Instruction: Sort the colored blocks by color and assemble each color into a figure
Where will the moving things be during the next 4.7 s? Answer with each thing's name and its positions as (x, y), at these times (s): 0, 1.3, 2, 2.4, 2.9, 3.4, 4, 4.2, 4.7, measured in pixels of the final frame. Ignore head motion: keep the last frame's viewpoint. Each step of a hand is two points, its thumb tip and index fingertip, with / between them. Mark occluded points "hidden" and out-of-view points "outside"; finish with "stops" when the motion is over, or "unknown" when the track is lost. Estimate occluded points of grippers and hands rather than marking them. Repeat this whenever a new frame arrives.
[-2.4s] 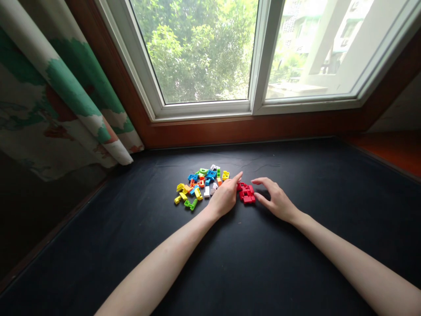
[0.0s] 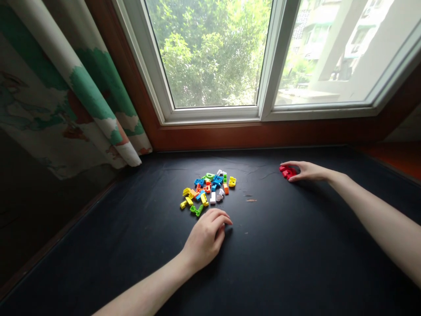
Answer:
white block: (213, 197) (213, 197) (213, 199) (226, 209) (233, 214) (244, 204) stops
white arched block: (220, 195) (220, 195) (220, 195) (220, 195) (220, 195) (220, 195) (220, 197) (220, 201) (234, 212)
left hand: (221, 227)/(232, 227) (209, 200)/(209, 187) (213, 204)/(211, 196) (223, 212)/(226, 204) (229, 219)/(230, 211) (220, 208)/(224, 202) (220, 207)/(223, 204) (219, 205)/(221, 208) (231, 216)/(228, 213)
right hand: (289, 179)/(280, 167) (259, 203)/(253, 195) (259, 203)/(252, 196) (251, 204)/(246, 201) (236, 214)/(237, 208) (246, 204)/(248, 204) (249, 199)/(248, 198) (249, 200)/(248, 199) (243, 215)/(241, 209)

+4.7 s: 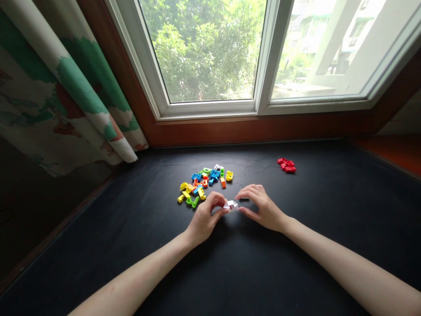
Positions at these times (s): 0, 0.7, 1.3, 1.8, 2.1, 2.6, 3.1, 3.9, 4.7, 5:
white arched block: (231, 205) (241, 190) (245, 188) stops
white block: (218, 168) (218, 168) (218, 168) (218, 168) (218, 168) (218, 168) (219, 167) (230, 184) (238, 197) (239, 195)
left hand: (227, 208)/(225, 205) (227, 206)/(228, 202) (229, 214)/(235, 212) (220, 209)/(228, 207) (203, 192)/(206, 180) (209, 187)/(211, 175) (217, 169)/(222, 168) (231, 192)/(231, 184) (236, 205)/(235, 196) (236, 202)/(235, 192)
right hand: (240, 207)/(237, 202) (246, 195)/(245, 189) (250, 188)/(248, 186) (251, 188)/(247, 182) (252, 188)/(248, 183) (252, 187)/(248, 184) (252, 186)/(248, 184) (255, 184)/(250, 184) (243, 198)/(243, 196) (245, 196)/(244, 195)

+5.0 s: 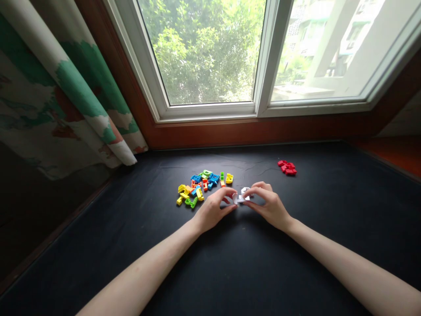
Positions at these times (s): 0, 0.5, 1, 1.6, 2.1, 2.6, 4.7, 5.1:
white block: (244, 199) (244, 199) (242, 201) (246, 200) (246, 200) (246, 200) (305, 188) (311, 175)
white arched block: (245, 190) (245, 190) (245, 190) (246, 193) (247, 193) (247, 193) (304, 183) (311, 170)
white block: (239, 198) (235, 197) (240, 200) (243, 197) (244, 196) (244, 197) (302, 186) (309, 172)
left hand: (236, 206)/(236, 195) (230, 201)/(235, 192) (235, 206)/(237, 197) (241, 205)/(242, 194) (242, 205)/(242, 194) (244, 206)/(241, 193) (225, 205)/(231, 202) (225, 205)/(231, 201)
right hand: (245, 200)/(245, 198) (248, 197)/(244, 187) (247, 200)/(247, 199) (252, 196)/(247, 188) (250, 203)/(245, 188) (250, 204)/(245, 185) (309, 189)/(303, 181) (316, 175)/(310, 169)

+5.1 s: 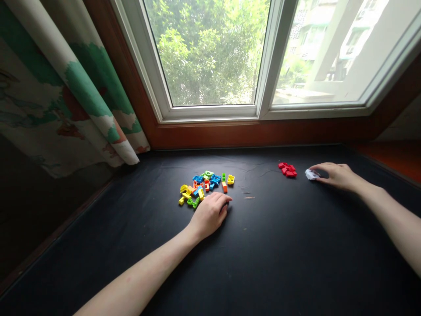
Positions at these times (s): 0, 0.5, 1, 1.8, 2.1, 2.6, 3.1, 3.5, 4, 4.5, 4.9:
white block: (311, 177) (304, 169) stops
white arched block: (311, 173) (304, 164) stops
white block: (309, 175) (302, 167) stops
yellow block: (201, 194) (201, 194) (201, 194) (201, 194) (201, 194) (201, 194) (201, 194) (201, 193) (217, 198) (226, 209) (231, 215)
left hand: (227, 205)/(232, 202) (226, 205)/(232, 202) (227, 205)/(233, 202) (217, 199)/(225, 194) (208, 197)/(205, 181) (206, 197)/(206, 186) (206, 196)/(206, 186) (205, 196)/(204, 189) (215, 201)/(216, 195) (221, 210)/(227, 202) (228, 217)/(232, 210)
right hand: (316, 178)/(310, 171) (307, 170)/(302, 165) (309, 163)/(302, 158) (251, 194)/(244, 188) (252, 194)/(244, 189) (251, 194)/(245, 190) (251, 194)/(245, 190) (251, 194)/(245, 190) (251, 194)/(245, 190) (243, 208)/(234, 202) (235, 218)/(234, 215)

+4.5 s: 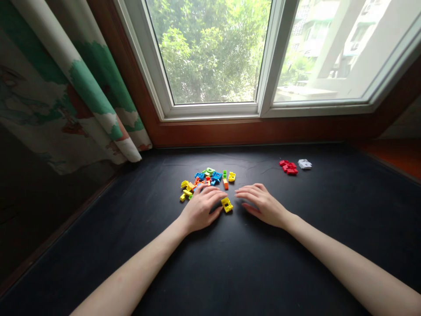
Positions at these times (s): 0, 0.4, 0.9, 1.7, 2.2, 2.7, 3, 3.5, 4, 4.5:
yellow block: (227, 205) (232, 210) (231, 206) (233, 208) (245, 190) stops
yellow arched block: (232, 176) (232, 176) (232, 176) (232, 176) (232, 176) (232, 176) (232, 176) (238, 178) (244, 182) (238, 188)
left hand: (222, 206)/(228, 198) (229, 213)/(233, 206) (229, 208)/(230, 204) (228, 208)/(227, 198) (227, 208)/(230, 206) (229, 203)/(234, 196) (229, 203)/(232, 190) (227, 202)/(231, 193) stops
right hand: (244, 204)/(235, 199) (236, 214)/(235, 211) (238, 211)/(236, 205) (238, 211)/(235, 205) (250, 192)/(247, 188) (241, 191)/(236, 180) (237, 193)/(231, 182) (246, 181)/(238, 175) (246, 181)/(246, 180) (244, 187)/(242, 186)

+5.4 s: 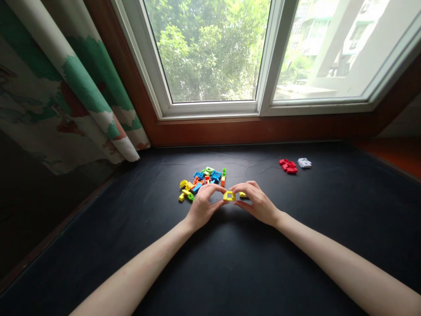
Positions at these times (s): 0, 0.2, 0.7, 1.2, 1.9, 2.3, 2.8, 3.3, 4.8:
yellow arched block: (229, 196) (230, 196) (244, 180) (244, 183) (244, 183) (244, 183) (244, 183) (244, 183) hidden
yellow arched block: (184, 184) (184, 184) (184, 184) (184, 184) (184, 184) (184, 184) (182, 180) (227, 186) (234, 190)
left hand: (227, 199)/(226, 194) (227, 199)/(226, 194) (226, 201)/(229, 193) (227, 202)/(230, 199) (209, 190)/(215, 186) (183, 181)/(185, 178) (181, 177)/(182, 178) (225, 186)/(226, 185) (233, 195)/(232, 186)
right hand: (234, 202)/(232, 195) (235, 200)/(232, 195) (247, 183)/(246, 178) (249, 183)/(245, 180) (245, 191)/(240, 179) (247, 185)/(243, 178) (248, 184)/(244, 178) (246, 188)/(241, 182) (240, 193)/(241, 192)

